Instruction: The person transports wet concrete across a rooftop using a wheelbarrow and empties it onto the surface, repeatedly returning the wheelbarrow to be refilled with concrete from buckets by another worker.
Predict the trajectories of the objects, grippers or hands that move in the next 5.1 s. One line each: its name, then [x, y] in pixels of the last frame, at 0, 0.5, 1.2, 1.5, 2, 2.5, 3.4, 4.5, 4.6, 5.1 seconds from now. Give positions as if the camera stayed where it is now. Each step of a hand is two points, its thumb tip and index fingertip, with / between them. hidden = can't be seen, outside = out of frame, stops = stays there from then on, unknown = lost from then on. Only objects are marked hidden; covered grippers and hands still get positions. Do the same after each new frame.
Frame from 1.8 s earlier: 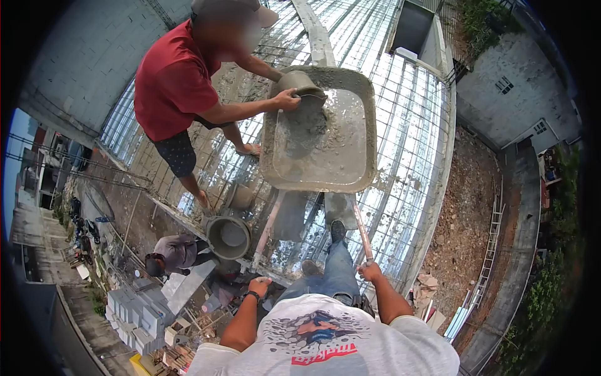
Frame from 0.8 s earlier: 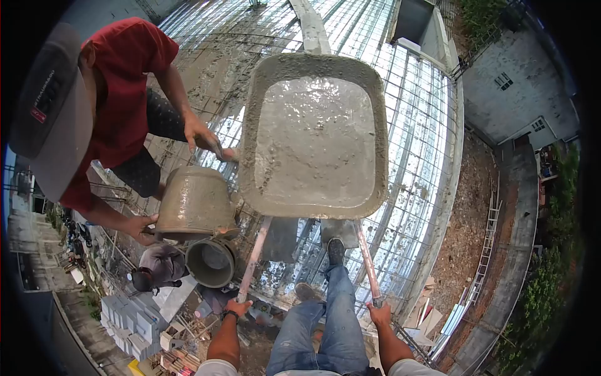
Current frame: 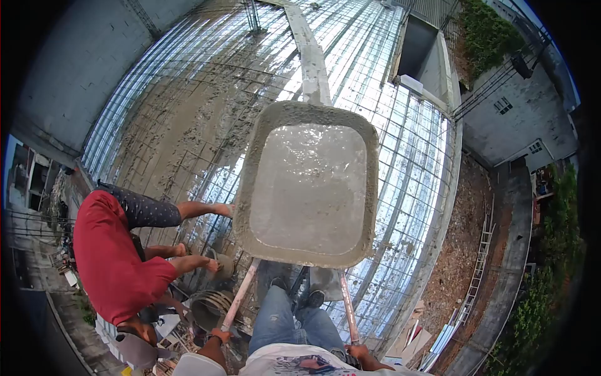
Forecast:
wheelbarrow with pink handles: [306, 188] [307, 133] [319, 68] [316, 44] [309, 14] outside outside outside outside outside
left hand: [233, 334]/[222, 334] [225, 282]/[224, 279] [265, 177]/[263, 181] [276, 120]/[272, 127] [284, 50]/[274, 57] [288, 13]/[282, 18] outside outside outside outside
right hand: [343, 347]/[351, 351] [347, 292]/[356, 302] [388, 152]/[396, 159] [380, 99]/[387, 103] [360, 39]/[365, 40] [344, 5]/[349, 5] outside outside outside outside

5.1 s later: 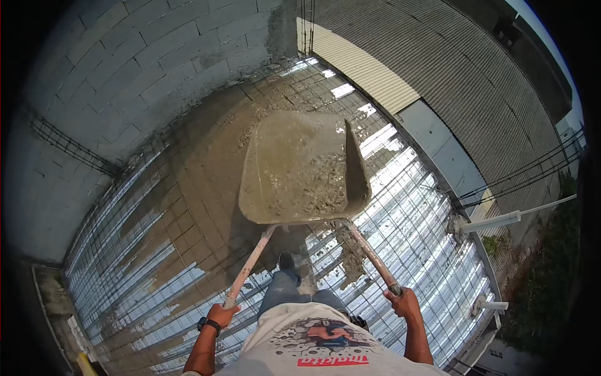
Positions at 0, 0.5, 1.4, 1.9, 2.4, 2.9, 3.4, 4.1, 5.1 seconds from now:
wheelbarrow with pink handles: [304, 177] [286, 140] [311, 47] [309, 13] [321, 20] [321, 30] [327, 29] [332, 28] [276, 113]
left hand: [239, 310]/[228, 316] [200, 258]/[194, 249] [186, 125]/[183, 132] [196, 64]/[193, 67] outside/[234, 4] outside outside outside/[244, 1] [158, 190]/[180, 176]
right hand: [387, 294]/[396, 300] [407, 246]/[417, 243] [435, 59]/[436, 67] [414, 9]/[413, 14] outside outside outside outside [461, 159]/[434, 149]

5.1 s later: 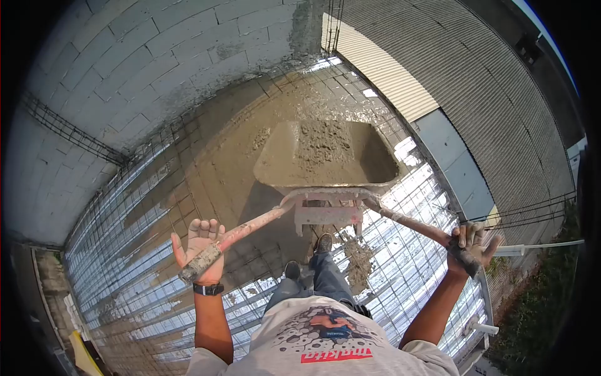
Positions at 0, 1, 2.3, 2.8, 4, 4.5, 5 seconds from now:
wheelbarrow with pink handles: [326, 169] [328, 293] outside outside outside outside outside
left hand: [173, 235]/[198, 220] outside outside outside unknown
right hand: [498, 238]/[477, 224] outside outside outside unknown

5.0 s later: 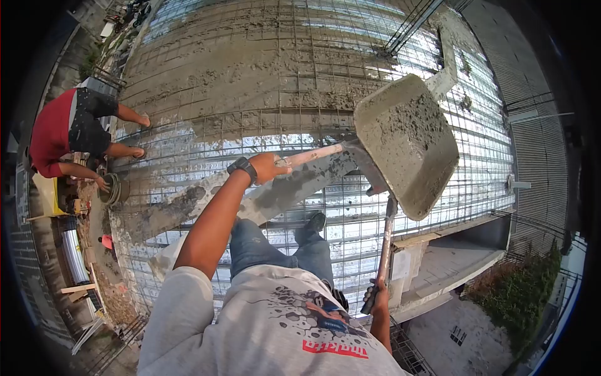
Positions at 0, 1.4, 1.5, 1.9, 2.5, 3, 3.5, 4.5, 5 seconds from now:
wheelbarrow with pink handles: [406, 149] [163, 302] [147, 301] [123, 288] [160, 258] [184, 234] stops
left hand: [290, 172]/[273, 172] [116, 276]/[118, 266] [104, 270]/[106, 260] [85, 255]/[86, 250] [94, 248]/[91, 241] [106, 282]/[103, 273] [121, 315]/[120, 314] [151, 317]/[149, 314] [171, 321]/[171, 313]
right hand: [382, 279]/[372, 282] [192, 345]/[191, 344] [172, 338]/[171, 337] [133, 317]/[131, 318] [128, 301]/[127, 303] [130, 305]/[136, 307] [169, 348]/[172, 349] [197, 370]/[197, 370] [223, 370]/[224, 369]

